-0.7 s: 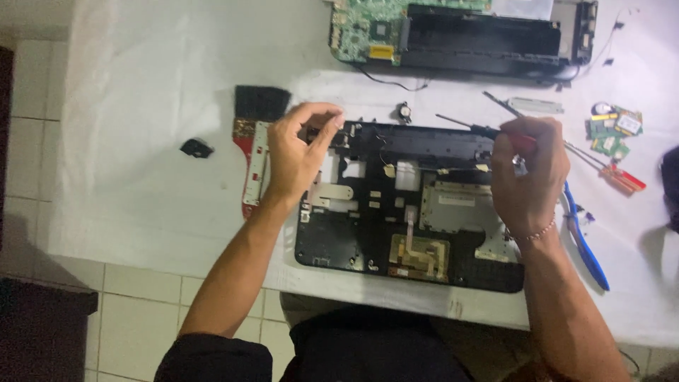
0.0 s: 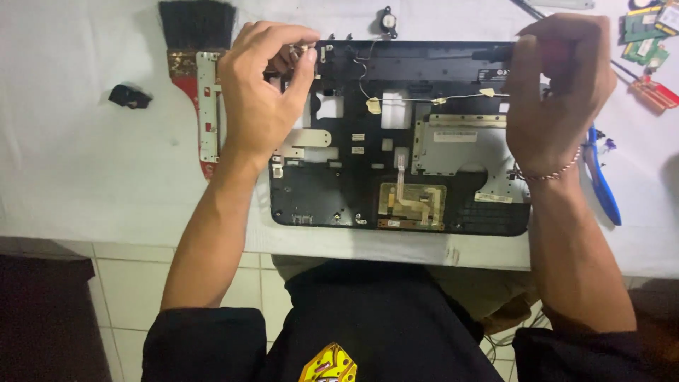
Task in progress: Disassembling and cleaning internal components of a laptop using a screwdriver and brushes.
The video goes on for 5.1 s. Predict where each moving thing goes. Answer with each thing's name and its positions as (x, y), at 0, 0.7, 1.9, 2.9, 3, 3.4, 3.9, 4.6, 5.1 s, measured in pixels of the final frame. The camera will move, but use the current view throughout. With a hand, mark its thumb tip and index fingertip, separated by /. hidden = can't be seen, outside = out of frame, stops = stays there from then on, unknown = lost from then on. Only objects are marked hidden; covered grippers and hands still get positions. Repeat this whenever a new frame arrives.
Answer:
screwdriver with thick red and black handle: (503, 54) (513, 39) (522, 39) (516, 40) (518, 39) (525, 37) (516, 49) (516, 41) (501, 43)
left hand: (309, 48)/(315, 39) (276, 25)/(266, 12) (303, 49)/(311, 36) (310, 47)/(310, 42) (310, 48)/(309, 40) (309, 50)/(313, 37) (306, 55)/(310, 42) (401, 31)/(371, 20) (385, 25)/outside
right hand: (533, 33)/(532, 38) (528, 38)/(565, 21) (532, 29)/(564, 16) (526, 37)/(562, 11) (523, 39)/(566, 8) (523, 41)/(564, 10) (525, 45)/(572, 2) (521, 38)/(554, 14) (492, 56)/(522, 40)

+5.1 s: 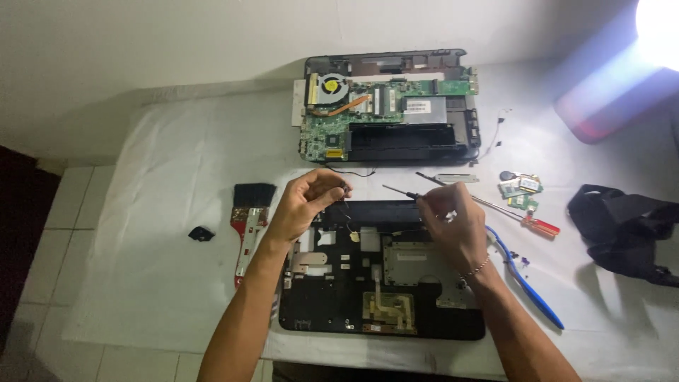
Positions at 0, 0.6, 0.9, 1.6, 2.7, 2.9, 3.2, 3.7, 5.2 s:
screwdriver with thick red and black handle: (418, 197) (401, 211) (398, 212) (391, 209) stops
small round wired laptop speaker: (345, 192) (329, 204) (325, 202) (359, 227) (363, 225) stops
left hand: (347, 190)/(348, 179) (331, 209)/(328, 189) (325, 208)/(320, 190) (357, 234)/(352, 221) (355, 226)/(355, 214) (355, 224)/(355, 211) (354, 225)/(355, 210) (355, 219)/(356, 218) (357, 227)/(357, 224)
right hand: (416, 204)/(429, 196) (405, 218)/(399, 209) (404, 213)/(403, 206) (366, 236)/(368, 228) (372, 229)/(372, 227) (372, 230)/(372, 227) (371, 230)/(372, 227) (374, 225)/(371, 231) (375, 225)/(376, 229)

